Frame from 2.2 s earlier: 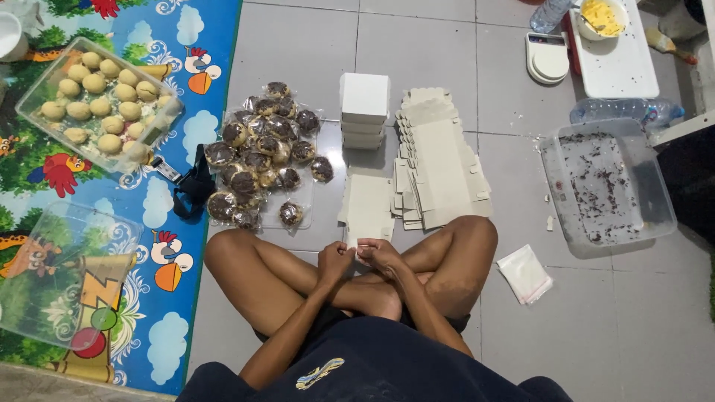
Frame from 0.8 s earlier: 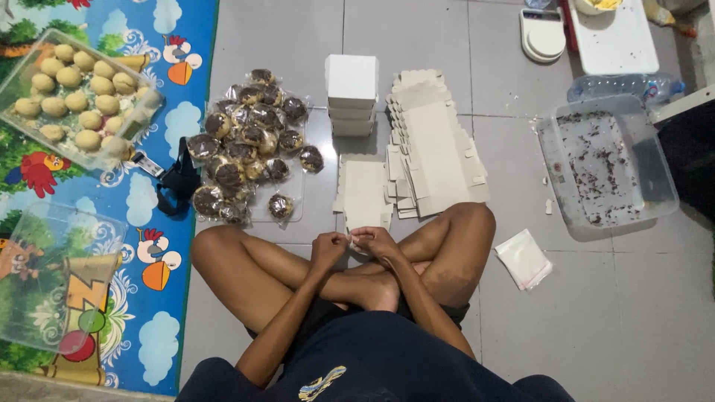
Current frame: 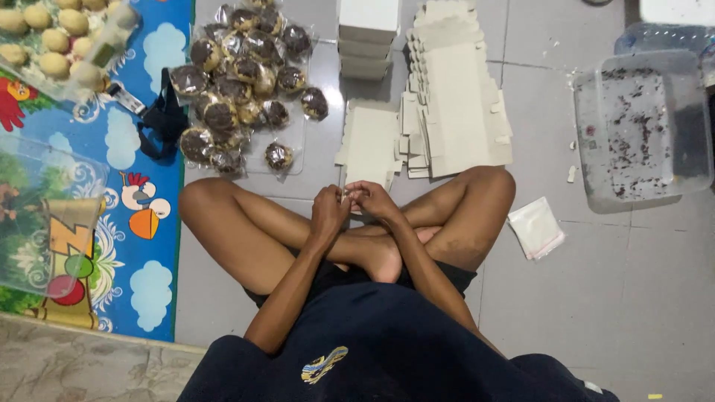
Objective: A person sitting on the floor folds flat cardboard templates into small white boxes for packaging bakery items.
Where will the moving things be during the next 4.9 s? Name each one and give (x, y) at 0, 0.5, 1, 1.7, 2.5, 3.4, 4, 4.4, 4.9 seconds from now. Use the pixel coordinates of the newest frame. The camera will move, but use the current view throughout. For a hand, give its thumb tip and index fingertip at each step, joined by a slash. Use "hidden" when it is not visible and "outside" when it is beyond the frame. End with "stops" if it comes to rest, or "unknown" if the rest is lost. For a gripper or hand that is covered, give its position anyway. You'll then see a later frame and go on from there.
white cardboard clamshell box: (370, 143) (363, 146) (360, 157) (363, 152) (368, 157) (344, 154) (346, 147) stops
left hand: (347, 196)/(341, 195) (335, 198)/(331, 200) (325, 191)/(320, 185) (337, 174)/(347, 161) (323, 148)/(338, 157) (356, 159)/(357, 156) (366, 164)/(365, 163) (366, 159)/(364, 160) (364, 162)/(367, 165)
right hand: (350, 194)/(344, 186) (336, 200)/(336, 186) (376, 162)/(387, 156) (385, 177)/(378, 159) (387, 169)/(384, 161) (366, 162)/(369, 167) stops

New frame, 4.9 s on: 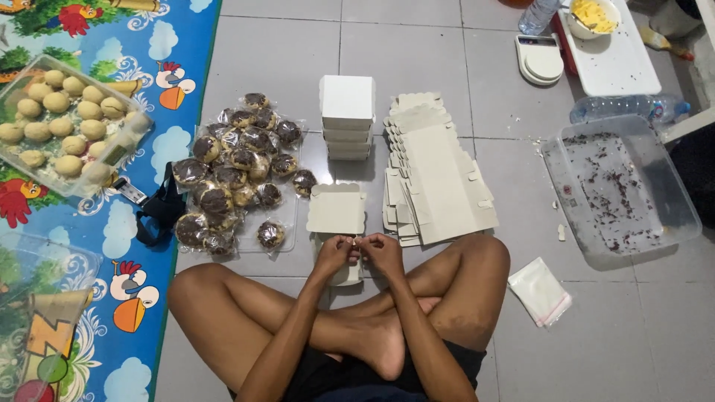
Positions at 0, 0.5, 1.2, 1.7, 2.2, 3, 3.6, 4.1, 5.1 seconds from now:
white cardboard clamshell box: (337, 227) (338, 224) (361, 256) (359, 239) (337, 242) (340, 244) (337, 249) (343, 243) (352, 253)
left hand: (354, 240)/(357, 243) (352, 235)/(356, 239) (337, 254)/(341, 253) (356, 249)/(358, 242) (353, 245)/(349, 246) (351, 247)/(353, 241) (355, 248)/(356, 239) (365, 255)/(363, 241) (333, 228)/(321, 216)
right hand: (358, 240)/(361, 243) (351, 237)/(357, 242) (397, 218)/(380, 219) (373, 229)/(382, 233) (360, 240)/(362, 243) (358, 242)/(361, 243) (357, 244)/(361, 243) (361, 242)/(373, 236) (362, 235)/(362, 230)

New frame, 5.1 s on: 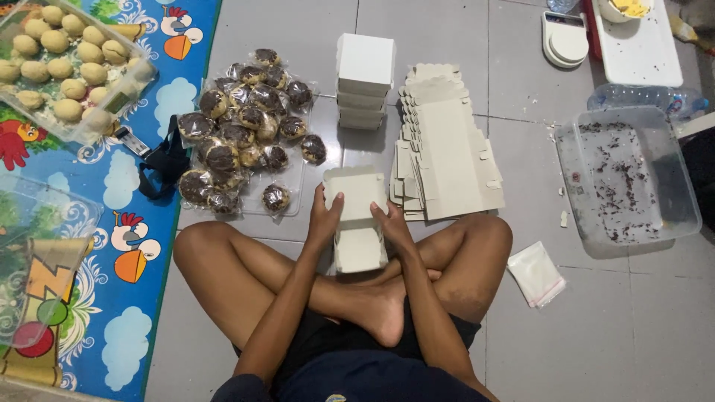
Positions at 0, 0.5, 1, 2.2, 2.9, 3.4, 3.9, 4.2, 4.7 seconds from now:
white cardboard clamshell box: (357, 219) (358, 225) (361, 227) (346, 232) stops
left hand: (342, 192)/(329, 180) (338, 201)/(340, 172) (341, 196)/(349, 184) (363, 208)/(366, 201) (366, 207)/(361, 201) (369, 207)/(368, 196) (361, 210)/(357, 204) (363, 213)/(366, 210) (360, 213)/(365, 207)
right hand: (369, 202)/(369, 197) (385, 200)/(385, 180) (392, 201)/(393, 183) (371, 207)/(374, 202) (367, 207)/(372, 205) (379, 201)/(381, 196) (376, 211)/(378, 209) (372, 213)/(376, 208) (364, 219)/(372, 214)

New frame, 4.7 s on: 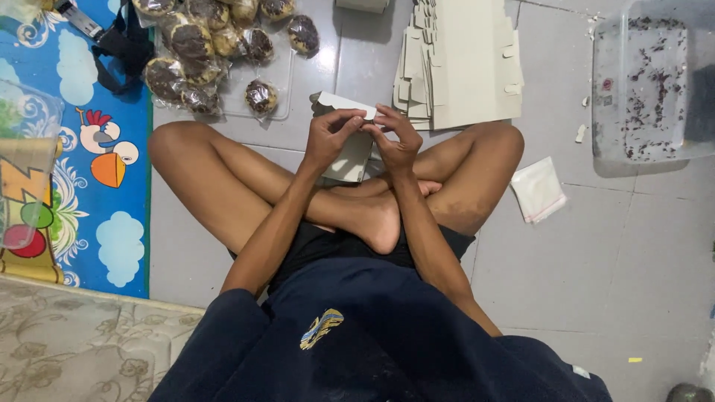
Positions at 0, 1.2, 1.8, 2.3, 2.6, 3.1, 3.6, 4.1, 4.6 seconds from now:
white cardboard clamshell box: (346, 136) (344, 136) (329, 120) (353, 101) (359, 79) (345, 75) stops
left hand: (360, 116)/(365, 109) (371, 127)/(375, 113) (374, 132)/(375, 122) (372, 160)/(376, 158) (356, 134)/(363, 121) (370, 128)/(368, 127) (367, 124)/(366, 115) (371, 126)/(371, 114) (374, 126)/(373, 114)
right hand: (364, 124)/(374, 118) (374, 123)/(379, 119) (384, 132)/(376, 130) (386, 113)/(395, 97) (377, 110)/(387, 100) (374, 114)/(380, 123) stops

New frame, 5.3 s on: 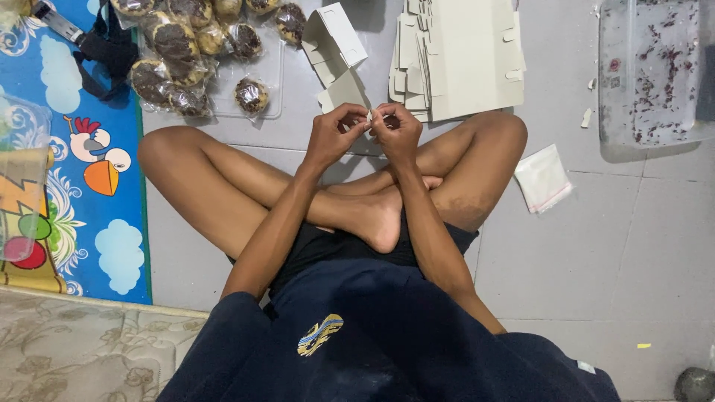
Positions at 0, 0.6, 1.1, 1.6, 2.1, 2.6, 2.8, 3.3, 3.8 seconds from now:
white cardboard clamshell box: (338, 67) (339, 66) (339, 64) (336, 67) (336, 64) (318, 97) (316, 115) (333, 126) (358, 97)
left hand: (370, 124)/(370, 112) (368, 121)/(368, 112) (370, 118)/(365, 110) (365, 117)/(366, 113) (365, 116)/(366, 109) (362, 121)/(365, 115) (357, 121)/(364, 122) (287, 88)/(283, 70) (290, 92)/(284, 77)
right hand: (374, 112)/(376, 115) (372, 112)/(375, 117) (370, 114)/(372, 116) (370, 116)/(369, 120) (362, 117)/(368, 111) (361, 132)/(367, 117) (388, 137)/(360, 112) (348, 131)/(352, 114) (357, 107)/(373, 108)

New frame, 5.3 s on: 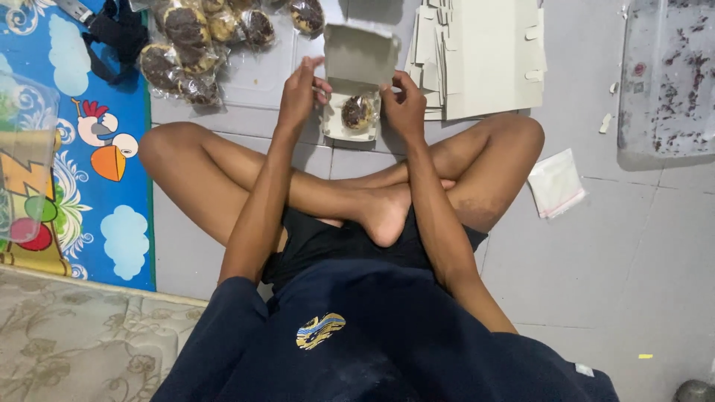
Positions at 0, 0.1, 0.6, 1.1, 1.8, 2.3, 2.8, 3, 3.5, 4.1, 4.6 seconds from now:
white cardboard clamshell box: (356, 84) (354, 93) (353, 106) (353, 99) (356, 92) (353, 94) (352, 91) (352, 91) (352, 87) (351, 87) (346, 79)
left hand: (306, 58)/(324, 58) (299, 59)/(326, 63) (331, 112)/(315, 101) (339, 111)/(332, 103) (335, 114)/(329, 108) (333, 125)/(318, 78) (333, 120)/(331, 81) (334, 120)/(330, 80) (338, 116)/(312, 80) (336, 101)/(324, 84) (329, 97)/(318, 75)
right hand: (384, 84)/(382, 77) (390, 87)/(384, 78) (389, 109)/(384, 98) (380, 112)/(382, 102) (376, 109)/(382, 98) (385, 125)/(399, 89) (377, 123)/(372, 103) (375, 125)/(369, 110) (390, 109)/(399, 90) (371, 106)/(374, 100) (370, 94)/(372, 87)

